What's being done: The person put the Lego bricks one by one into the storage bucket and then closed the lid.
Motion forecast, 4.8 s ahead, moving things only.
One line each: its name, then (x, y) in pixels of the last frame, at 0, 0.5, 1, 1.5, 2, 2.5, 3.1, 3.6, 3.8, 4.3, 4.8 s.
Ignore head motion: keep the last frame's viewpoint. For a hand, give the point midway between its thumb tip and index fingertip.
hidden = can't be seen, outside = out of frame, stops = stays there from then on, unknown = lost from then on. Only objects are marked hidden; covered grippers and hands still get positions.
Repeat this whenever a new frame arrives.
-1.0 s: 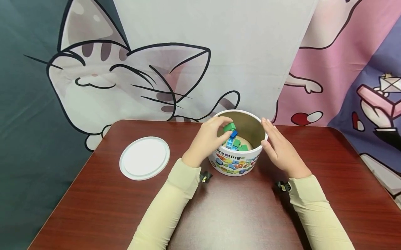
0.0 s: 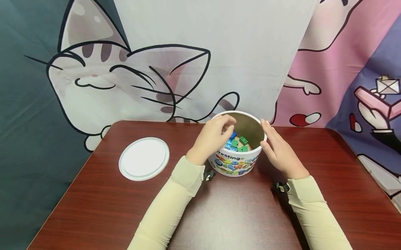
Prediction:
round white bucket lid: (144, 159) (144, 159) (144, 159) (144, 159) (144, 159) (146, 159) (153, 152) (154, 143) (157, 138) (177, 132) (202, 128)
left hand: (234, 125) (210, 127) (162, 127) (133, 135) (122, 150) (126, 148) (129, 140) (131, 131) (132, 126) (145, 124) (170, 127)
right hand: (261, 133) (261, 132) (244, 150) (185, 172) (171, 161) (167, 160) (174, 160) (178, 155) (182, 153) (205, 141) (233, 123)

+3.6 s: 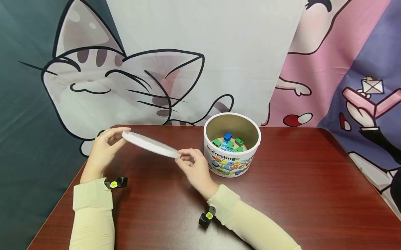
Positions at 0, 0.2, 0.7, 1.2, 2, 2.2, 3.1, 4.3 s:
round white bucket lid: (151, 144) (154, 140) (174, 133) (198, 128) (229, 125) (231, 127) (232, 131) (229, 132)
left hand: (127, 134) (128, 129) (141, 126) (167, 129) (203, 121) (207, 121) (209, 125) (219, 123)
right hand: (175, 157) (179, 155) (201, 142) (228, 124) (258, 119) (258, 121) (259, 127) (240, 120)

